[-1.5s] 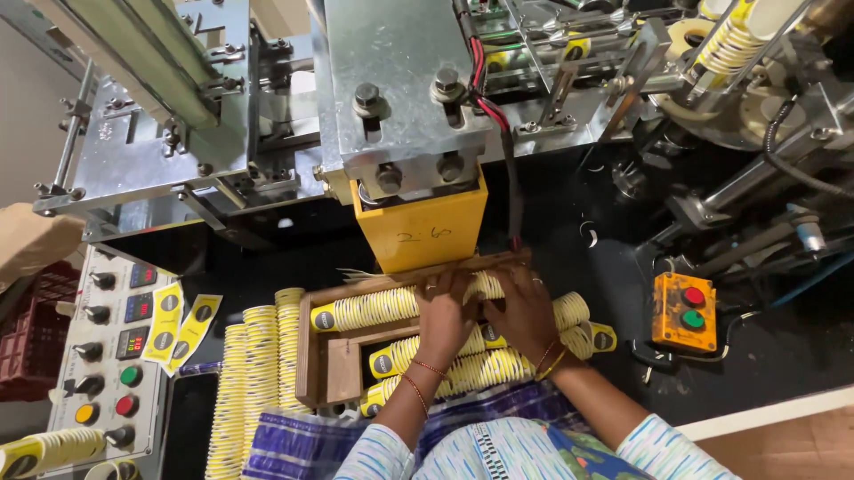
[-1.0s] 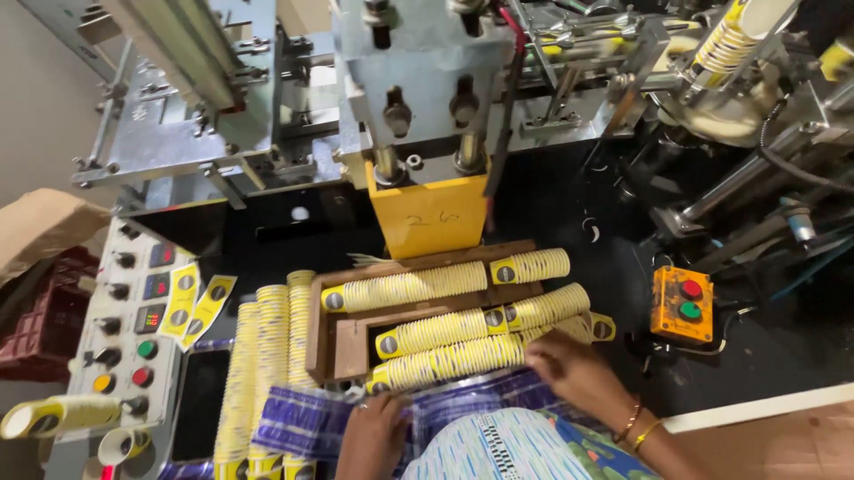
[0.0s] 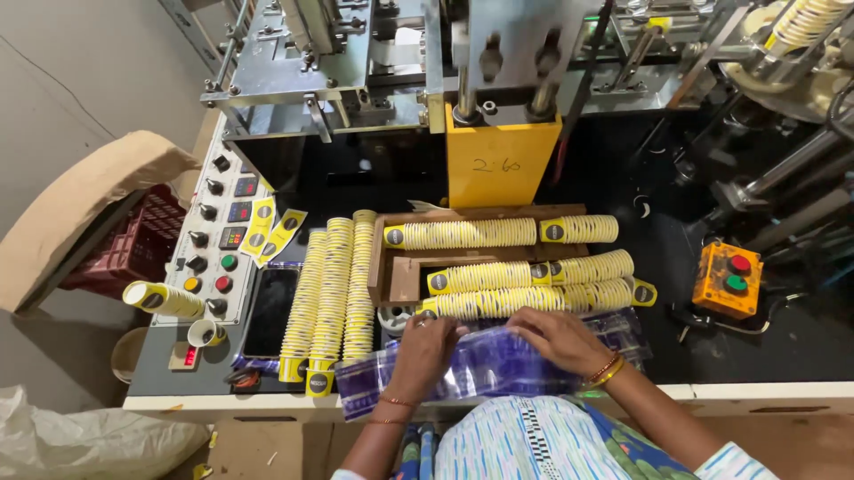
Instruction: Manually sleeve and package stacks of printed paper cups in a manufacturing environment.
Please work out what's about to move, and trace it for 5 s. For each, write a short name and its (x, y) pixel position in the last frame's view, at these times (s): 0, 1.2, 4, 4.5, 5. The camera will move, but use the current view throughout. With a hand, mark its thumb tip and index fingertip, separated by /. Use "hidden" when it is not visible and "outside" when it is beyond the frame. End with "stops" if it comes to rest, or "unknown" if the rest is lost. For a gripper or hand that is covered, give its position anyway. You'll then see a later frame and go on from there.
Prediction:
clear plastic sleeve with purple print: (487, 363) (517, 349) (678, 343) (654, 347) (523, 349)
left hand: (465, 332)/(455, 328) (433, 346)/(432, 339) (471, 324)/(477, 322) (488, 329)/(476, 337) (526, 337)/(516, 325)
right hand: (514, 333)/(513, 324) (603, 305)/(604, 302) unknown

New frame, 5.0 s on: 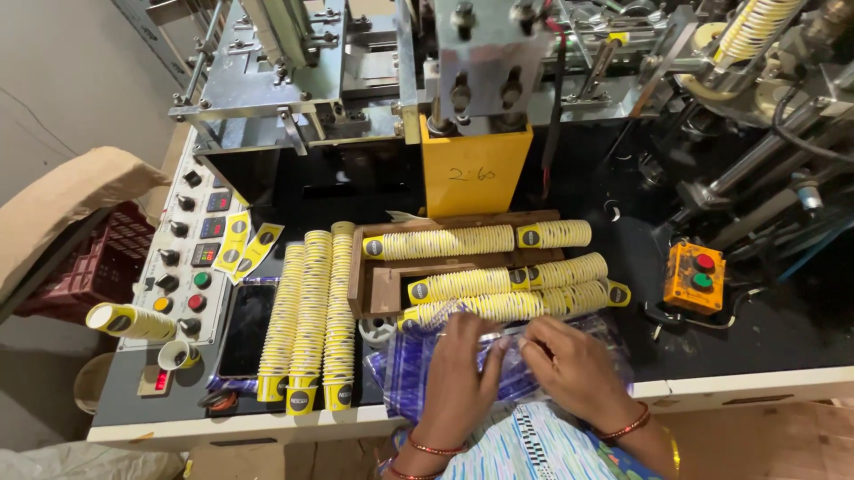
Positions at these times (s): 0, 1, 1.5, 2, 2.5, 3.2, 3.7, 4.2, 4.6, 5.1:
long stack of yellow paper cups: (439, 243) (444, 225) (458, 245) (446, 284) (471, 318) (459, 325) (462, 339) stops
clear plastic sleeve with purple print: (507, 357) (448, 311) (437, 310) (419, 294) (435, 321) (428, 335) (424, 353) (423, 346) (425, 334) (423, 338)
left hand: (509, 345)/(500, 333) (389, 244)/(388, 244) (379, 253)/(389, 254) (365, 206)/(376, 197) (390, 216)/(406, 218) (356, 218)/(369, 211) (369, 227)/(389, 222) (373, 240)/(392, 238) (365, 242)/(387, 241) (361, 243)/(384, 242)
right hand: (526, 342)/(533, 343) (509, 238)/(516, 232) (528, 263)/(529, 268) (509, 376)/(505, 320) (484, 353)/(506, 311) (506, 408)/(534, 336) (483, 378)/(500, 337) (588, 455)/(574, 443) (582, 466)/(565, 444) (575, 465)/(559, 445)

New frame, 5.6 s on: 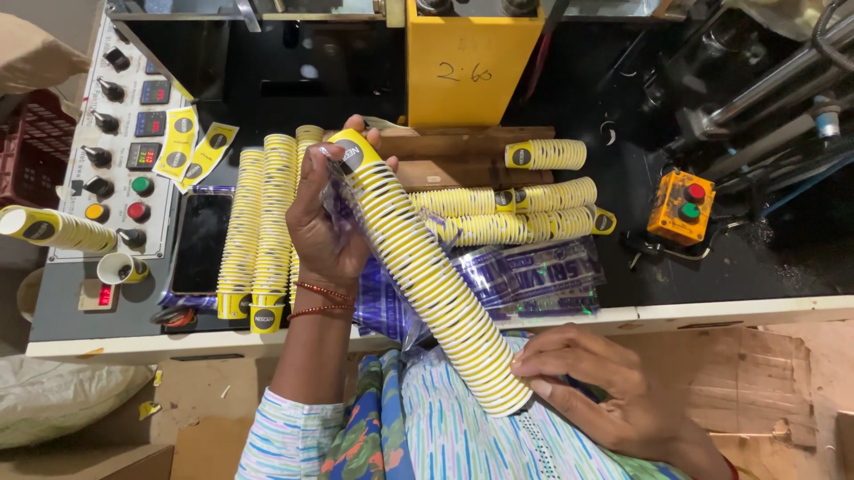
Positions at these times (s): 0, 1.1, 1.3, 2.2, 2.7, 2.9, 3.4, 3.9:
long stack of yellow paper cups: (430, 273) (431, 277) (430, 277) (430, 283) (426, 288) (427, 289) (426, 297) (413, 304)
clear plastic sleeve with purple print: (387, 273) (385, 281) (386, 278) (385, 289) (378, 295) (379, 299) (373, 310) (362, 323)
left hand: (307, 153)/(336, 154) (312, 152)/(339, 151) (308, 151)/(336, 152) (304, 154)/(331, 153) (298, 152)/(326, 154) (299, 146)/(328, 150) (294, 146)/(327, 153) (283, 162)/(320, 169)
right hand: (542, 389)/(524, 369) (525, 381)/(508, 347) (521, 378)/(502, 346) (498, 363)/(481, 325) (489, 353)/(471, 314) (481, 348)/(466, 302) (466, 344)/(453, 289) (452, 345)/(442, 280)

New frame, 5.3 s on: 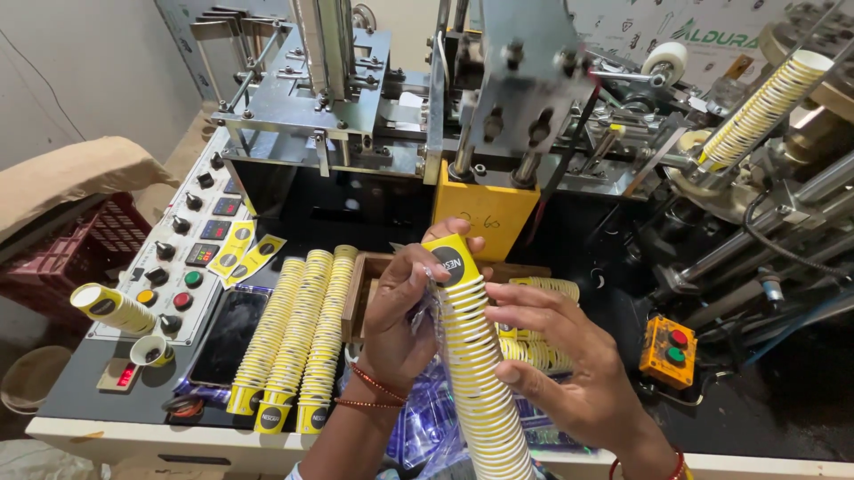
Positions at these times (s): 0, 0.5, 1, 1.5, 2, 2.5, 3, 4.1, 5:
long stack of yellow paper cups: (480, 367) (490, 363) (549, 349) (507, 350) (508, 348) (515, 347) (509, 349) (528, 363) (687, 361)
clear plastic sleeve with purple print: (435, 380) (452, 373) (467, 347) (454, 326) (460, 320) (461, 325) (474, 325) (528, 363) (673, 359)
left hand: (416, 265)/(438, 280) (432, 264)/(455, 280) (465, 274)/(470, 272) (480, 227)/(485, 222) (482, 195)/(486, 194) (490, 210)/(500, 212) (504, 195)/(503, 189) (579, 449)/(597, 375) (496, 339)/(501, 330)
right hand: (495, 370)/(494, 314) (502, 326)/(505, 296) (562, 301)/(542, 249) (520, 302)/(491, 265) (508, 307)/(484, 279) (523, 308)/(500, 262) (508, 312)/(490, 278) (538, 371)/(538, 356) (516, 355)/(507, 351)

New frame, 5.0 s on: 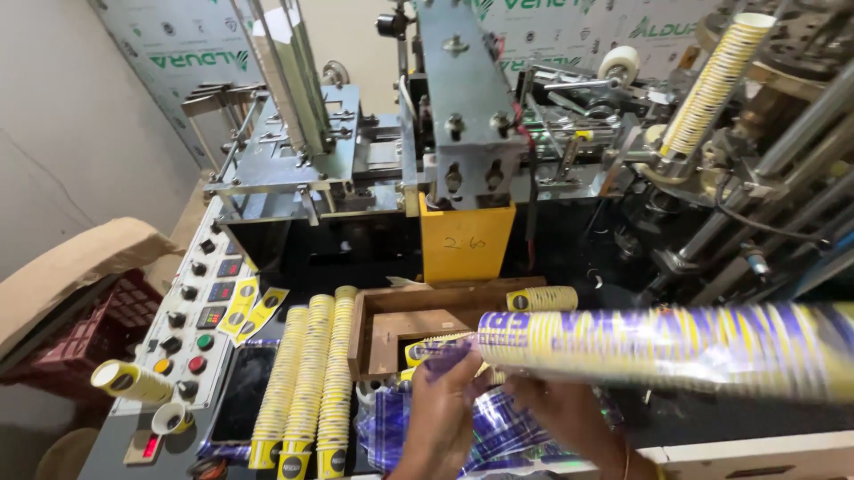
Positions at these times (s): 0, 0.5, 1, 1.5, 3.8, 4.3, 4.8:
long stack of yellow paper cups: (667, 347) (500, 382) (507, 412) (481, 414) hidden hidden hidden
clear plastic sleeve with purple print: (654, 347) (491, 376) (499, 406) (477, 408) hidden hidden hidden
tall stack of yellow paper cups: (715, 88) (715, 88) (715, 88) (715, 88) (731, 103) outside (686, 86)
left hand: (484, 350)/(488, 341) (521, 368)/(509, 360) (470, 356)/(464, 342) (482, 382)/(480, 361) unknown
right hand: (509, 364)/(501, 362) (527, 351)/(514, 358) (522, 350)/(510, 344) (502, 352)/(494, 354) (670, 136)/(761, 99) (749, 15)/outside (661, 182)/(685, 156)

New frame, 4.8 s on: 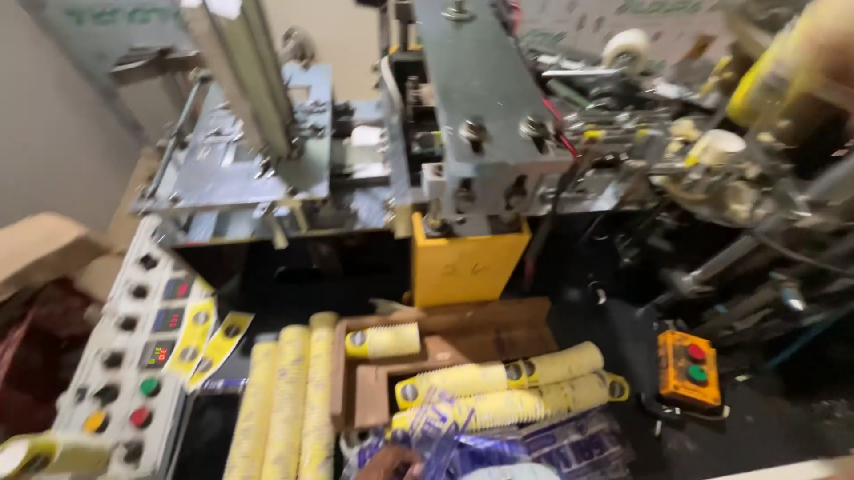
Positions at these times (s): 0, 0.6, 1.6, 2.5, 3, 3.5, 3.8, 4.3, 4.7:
tall stack of yellow paper cups: (787, 60) (467, 339) (460, 339) (463, 351) stops
clear plastic sleeve with purple print: (434, 433) (442, 442) (478, 447) (449, 462) (458, 477) (458, 476) outside (598, 418) (650, 423)
small stack of a few yellow paper cups: hidden hidden (523, 331) (535, 345) stops
left hand: (417, 469)/(414, 461) (430, 443)/(425, 440) (501, 345)/(493, 329) (427, 431)/(407, 412) (439, 429)/(412, 422) (437, 425)/(429, 419) (492, 479)/(487, 460) outside/(453, 479) outside
right hand: (750, 181)/(775, 147) (465, 364)/(456, 362) (526, 348)/(533, 326) outside unknown

